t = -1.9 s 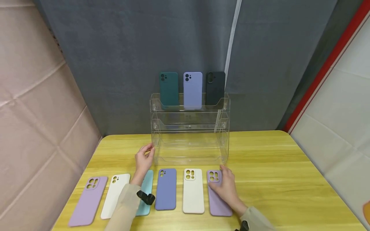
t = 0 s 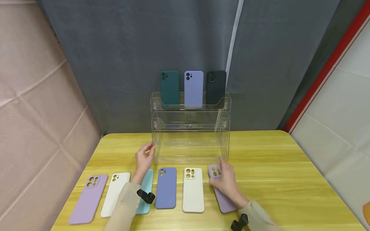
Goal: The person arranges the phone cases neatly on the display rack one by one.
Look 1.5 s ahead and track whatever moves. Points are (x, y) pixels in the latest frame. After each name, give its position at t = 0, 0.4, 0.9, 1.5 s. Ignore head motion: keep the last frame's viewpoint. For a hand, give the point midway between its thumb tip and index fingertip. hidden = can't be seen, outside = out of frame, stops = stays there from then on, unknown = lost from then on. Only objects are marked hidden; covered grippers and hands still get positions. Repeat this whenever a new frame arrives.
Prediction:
lilac phone case: (221, 189) (219, 182) (213, 165) (202, 145)
right hand: (216, 170) (214, 164) (209, 146) (196, 126)

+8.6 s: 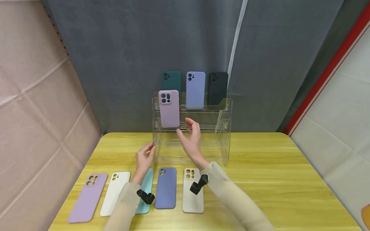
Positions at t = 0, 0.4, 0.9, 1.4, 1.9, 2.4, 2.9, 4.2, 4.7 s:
cream phone case: (193, 191) (193, 191) (193, 191) (193, 191) (193, 191) (193, 190) (194, 191) (195, 186) (198, 169)
right hand: (181, 124) (185, 136) (191, 152) (193, 168) (191, 172) (188, 175) (189, 176) (192, 171) (195, 154)

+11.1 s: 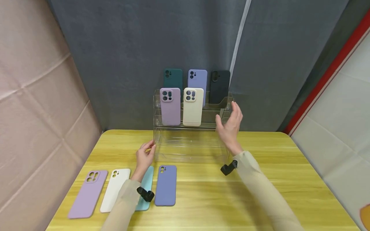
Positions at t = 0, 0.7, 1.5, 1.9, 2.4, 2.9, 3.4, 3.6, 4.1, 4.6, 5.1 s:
lilac phone case: (88, 194) (88, 194) (88, 194) (88, 194) (88, 194) (88, 194) (88, 194) (88, 194) (88, 194) (89, 193) (98, 183)
left hand: (153, 144) (153, 144) (153, 143) (153, 143) (138, 154) (116, 165) (98, 173) (95, 177) (93, 180) (93, 178) (100, 167)
right hand: (226, 108) (235, 125) (230, 133) stops

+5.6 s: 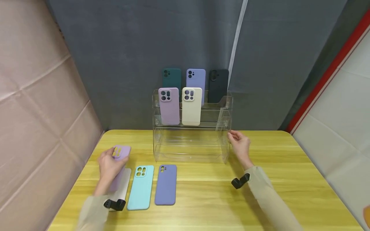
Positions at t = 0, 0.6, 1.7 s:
lilac phone case: (116, 169) (141, 151) (205, 103)
left hand: (118, 154) (143, 136) (206, 86)

